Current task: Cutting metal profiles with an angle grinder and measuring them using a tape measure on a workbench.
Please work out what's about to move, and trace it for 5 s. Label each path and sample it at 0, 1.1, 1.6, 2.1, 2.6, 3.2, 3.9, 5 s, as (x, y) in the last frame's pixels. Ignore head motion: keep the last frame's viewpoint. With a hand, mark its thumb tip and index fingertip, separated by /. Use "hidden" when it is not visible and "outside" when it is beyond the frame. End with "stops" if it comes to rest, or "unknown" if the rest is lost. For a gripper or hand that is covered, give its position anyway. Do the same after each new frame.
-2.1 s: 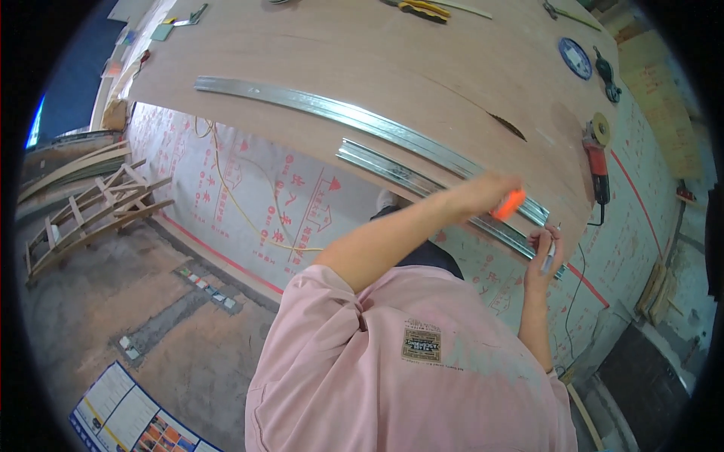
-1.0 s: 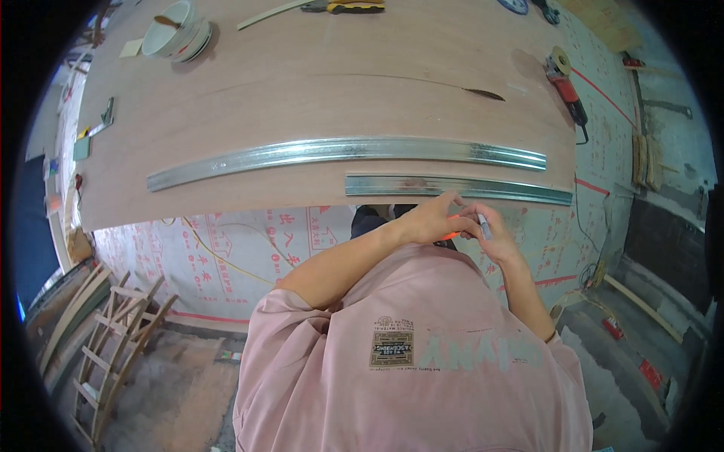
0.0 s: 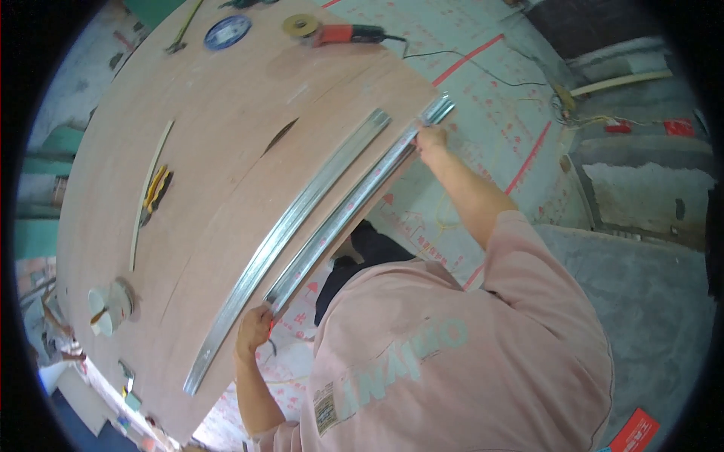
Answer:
orange tape measure: (270, 324) (269, 316) (267, 316) (273, 312) (282, 309) (283, 313) (265, 323) (262, 310)
white marker pen: hidden hidden hidden hidden hidden hidden (494, 93) (479, 94)
left hand: (270, 311)/(270, 314) (269, 298)/(271, 297) (270, 297)/(270, 297) (272, 297)/(275, 296) (271, 297)/(277, 290) (272, 298)/(277, 293) (266, 306)/(269, 305) (264, 305)/(266, 309)
right hand: (421, 118)/(424, 120) (434, 107)/(438, 111) (433, 106)/(438, 111) (437, 107)/(440, 112) (445, 103)/(446, 107) (443, 105)/(447, 109) (482, 82)/(482, 86) (462, 89)/(462, 87)

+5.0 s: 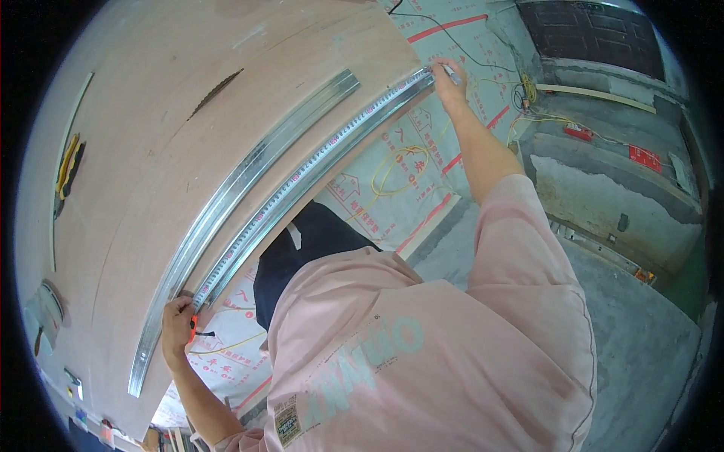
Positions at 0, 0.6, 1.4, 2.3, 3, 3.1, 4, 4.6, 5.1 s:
orange tape measure: (192, 325) (203, 319) (189, 327) (191, 326) (192, 327) (191, 329) (159, 275) (116, 262) (115, 265)
white marker pen: (451, 75) (469, 65) (460, 73) (459, 70) (462, 77) (468, 78) (210, 149) (233, 117) (233, 117)
long metal profile: (213, 215) (213, 215) (213, 215) (213, 215) (213, 215) (213, 215) (213, 215) (206, 208) (199, 253)
left hand: (191, 307)/(193, 310) (199, 300)/(201, 296) (190, 311)/(187, 312) (188, 309)/(191, 311) (189, 310)/(193, 313) (190, 314)/(194, 317) (176, 265)/(149, 242) (132, 262)/(112, 278) (108, 404)/(104, 397)
right hand: (434, 64)/(434, 63) (448, 50)/(444, 52) (431, 64)/(429, 65) (428, 66)/(428, 69) (434, 71)/(438, 68) (443, 67)/(444, 66) (225, 136)/(229, 126) (254, 185)/(228, 171) (255, 279)/(228, 278)

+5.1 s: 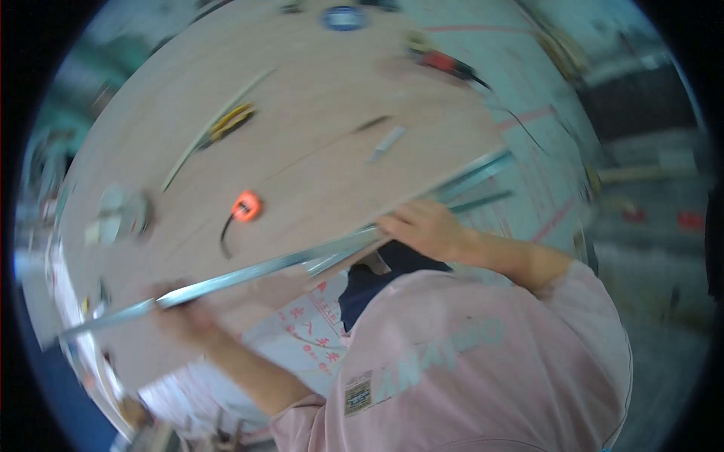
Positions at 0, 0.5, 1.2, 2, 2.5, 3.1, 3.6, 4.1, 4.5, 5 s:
long metal profile: (300, 259) (326, 242) (363, 219) (379, 218) (400, 211) (405, 201) (414, 201) (408, 209) (416, 205) (433, 193)
short metal profile: (339, 258) (339, 258) (434, 185) (433, 195) (460, 184) (458, 174) (463, 173) (473, 171) stops
red and black angle grinder: (441, 61) (441, 61) (441, 61) (441, 61) (441, 61) (441, 61) (441, 61) (441, 61) (439, 59) (459, 64)
right hand: (393, 240)/(381, 225) (461, 221)/(469, 189) (468, 193)/(466, 169) (461, 190)/(459, 169) (494, 163)/(500, 154) (492, 151)/(491, 144) (492, 152)/(493, 145) (502, 138)/(505, 133) (454, 93)/(454, 69) (470, 82)/(468, 73)

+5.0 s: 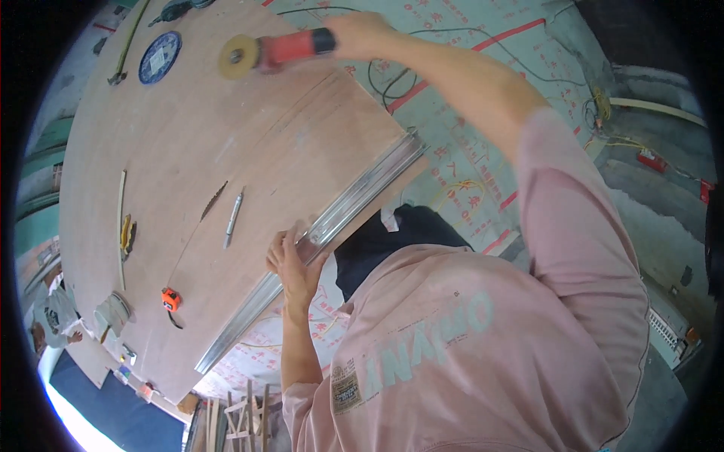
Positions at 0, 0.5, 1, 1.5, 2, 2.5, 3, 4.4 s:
long metal profile: (308, 244) (300, 253) (300, 253) (300, 253) (306, 244) (316, 229) (315, 231) (314, 236)
red and black angle grinder: (292, 47) (512, 173) (532, 195) (522, 169) (492, 154) (458, 153) (463, 153) (424, 166)
left hand: (323, 254)/(303, 228) (507, 160)/(502, 151) (505, 159)/(499, 157) (514, 155)/(502, 149) (350, 205)/(319, 188) (349, 206)/(323, 188) (349, 208)/(323, 189) (354, 202)/(328, 188)
right hand: (341, 52)/(340, 36) (502, 220)/(509, 186) (527, 237)/(513, 199) (501, 211)/(499, 179) (476, 181)/(479, 169) (452, 190)/(456, 177) (456, 188)/(459, 175) (421, 204)/(427, 179)

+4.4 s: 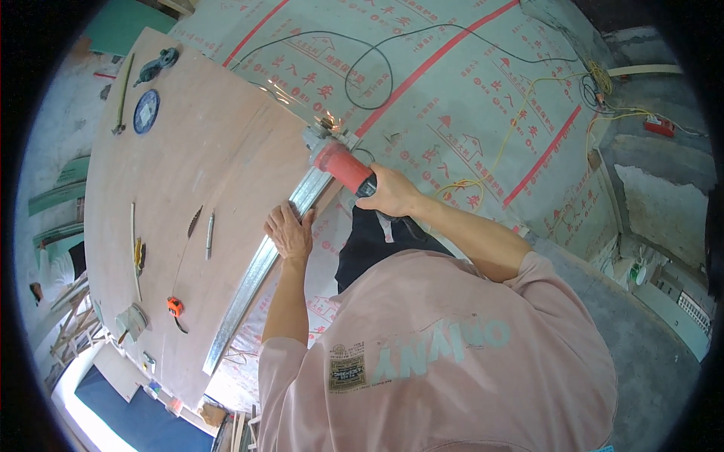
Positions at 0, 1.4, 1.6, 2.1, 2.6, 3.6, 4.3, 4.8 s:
red and black angle grinder: (345, 167) (361, 174) (363, 176) (366, 180) (367, 182) (354, 172) stops
right hand: (361, 205)/(370, 180) (375, 212)/(382, 186) (376, 215)/(384, 188) (381, 218)/(387, 192) (382, 220)/(388, 194) (370, 209)/(376, 181) stops

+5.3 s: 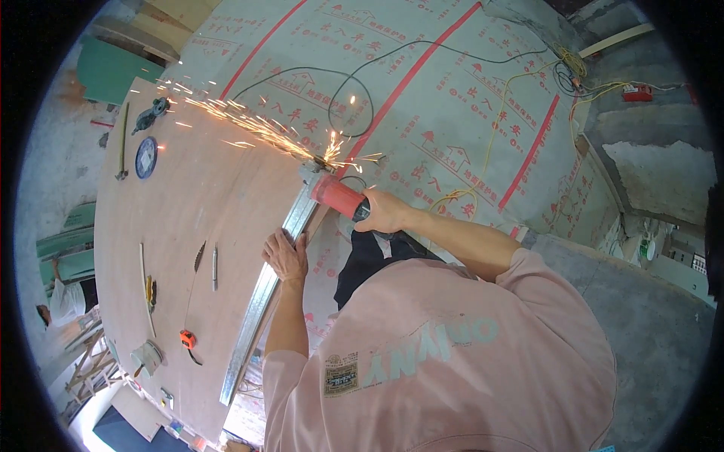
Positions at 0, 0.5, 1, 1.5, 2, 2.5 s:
long metal profile: (271, 271) (271, 271) (265, 273) (252, 244) (248, 274) (248, 274)
red and black angle grinder: (340, 197) (352, 204) (404, 216) (441, 200) (438, 149) (396, 87)
left hand: (302, 236)/(281, 229) (302, 236)/(280, 229) (301, 237)/(278, 228) (270, 228)/(255, 229) (353, 221)/(345, 208) (421, 200)/(423, 199)
right hand: (358, 230)/(365, 206) (370, 236)/(374, 212) (419, 250)/(422, 227) (447, 239)/(452, 219) (437, 193)/(435, 172) (411, 131)/(391, 121)

